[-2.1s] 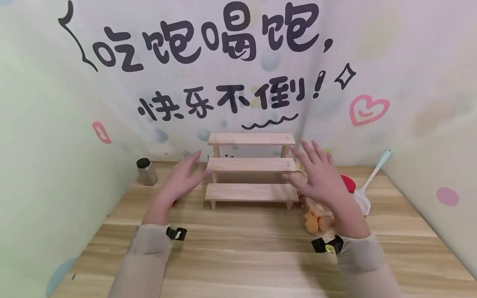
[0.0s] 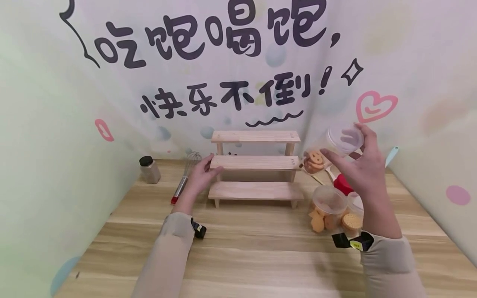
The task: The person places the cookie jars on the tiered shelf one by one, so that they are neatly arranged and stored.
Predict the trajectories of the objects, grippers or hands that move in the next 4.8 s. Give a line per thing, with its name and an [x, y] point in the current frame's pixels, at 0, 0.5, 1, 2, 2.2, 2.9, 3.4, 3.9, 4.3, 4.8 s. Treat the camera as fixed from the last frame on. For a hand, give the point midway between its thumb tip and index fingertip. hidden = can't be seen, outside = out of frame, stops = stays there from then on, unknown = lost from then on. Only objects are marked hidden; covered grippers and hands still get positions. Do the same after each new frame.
tall clear cookie jar: [329, 151] [312, 132] [250, 124] [237, 114] stops
right hand: [337, 138] [318, 120] [254, 116] [234, 108] [235, 122] [235, 129] [238, 124] [235, 145] [241, 157] [322, 166]

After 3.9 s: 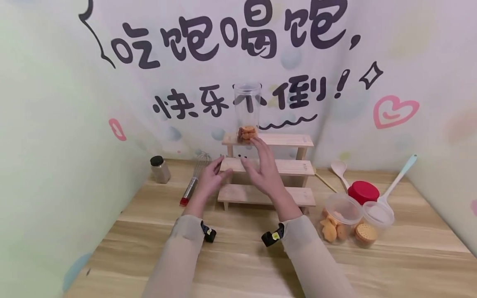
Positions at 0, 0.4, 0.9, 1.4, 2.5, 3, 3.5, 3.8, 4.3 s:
red-lidded cookie jar: [360, 198] [360, 198] [360, 198] [363, 194] [362, 194] [362, 194] [363, 192] [367, 187] [369, 177]
right hand: [246, 149] [253, 161] [337, 174] [350, 186] [354, 190] [354, 189] [352, 187] [359, 179] [367, 169]

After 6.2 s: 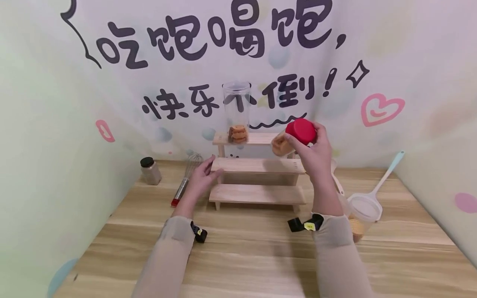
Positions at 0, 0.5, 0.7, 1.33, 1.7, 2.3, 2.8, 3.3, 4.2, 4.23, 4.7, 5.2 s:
red-lidded cookie jar: [293, 138] [282, 132] [277, 132] [276, 129] [276, 126] [275, 123] stops
right hand: [297, 128] [282, 124] [275, 124] [275, 128] [275, 131] [277, 137] [278, 138] [279, 139] [277, 135] [277, 135] [280, 147] [297, 165]

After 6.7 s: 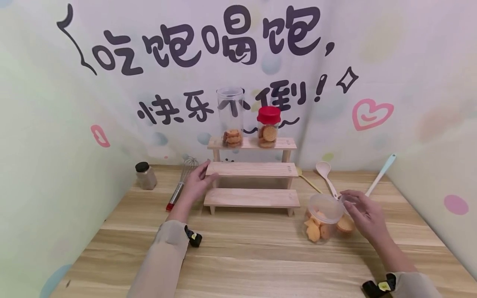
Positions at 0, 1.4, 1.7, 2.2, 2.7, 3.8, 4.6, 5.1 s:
small clear cookie jar: [349, 218] [333, 199] [331, 198] [331, 196] [338, 193] [285, 135] [245, 150] [244, 154]
right hand: [342, 197] [330, 208] [328, 206] [328, 204] [332, 202] [275, 142] [239, 157] [238, 162]

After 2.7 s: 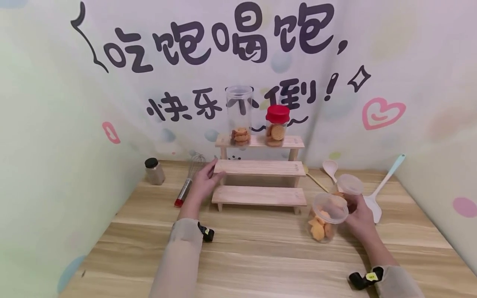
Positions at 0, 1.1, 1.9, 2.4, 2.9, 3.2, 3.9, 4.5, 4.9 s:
small clear cookie jar: [345, 193] [295, 136] [254, 149] [252, 153] [249, 154] [246, 154] [245, 153] [242, 152] [241, 152]
right hand: [338, 201] [284, 142] [247, 156] [246, 160] stops

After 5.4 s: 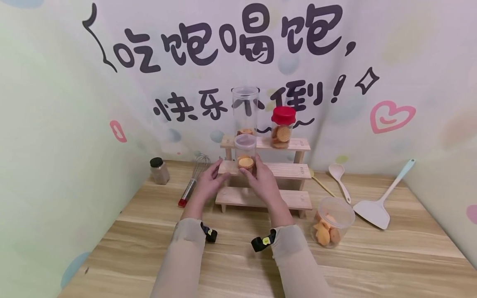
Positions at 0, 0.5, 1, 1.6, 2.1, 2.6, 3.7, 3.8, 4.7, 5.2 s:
wide clear cookie tub: [332, 222] [332, 222] [332, 222] [328, 217] [326, 217] [329, 213] [336, 172] [335, 172] [300, 163] [294, 162]
right hand: [246, 161] [256, 153] [315, 190] [320, 220] [319, 222] [323, 219] [327, 177] [326, 177] [296, 169] [288, 169]

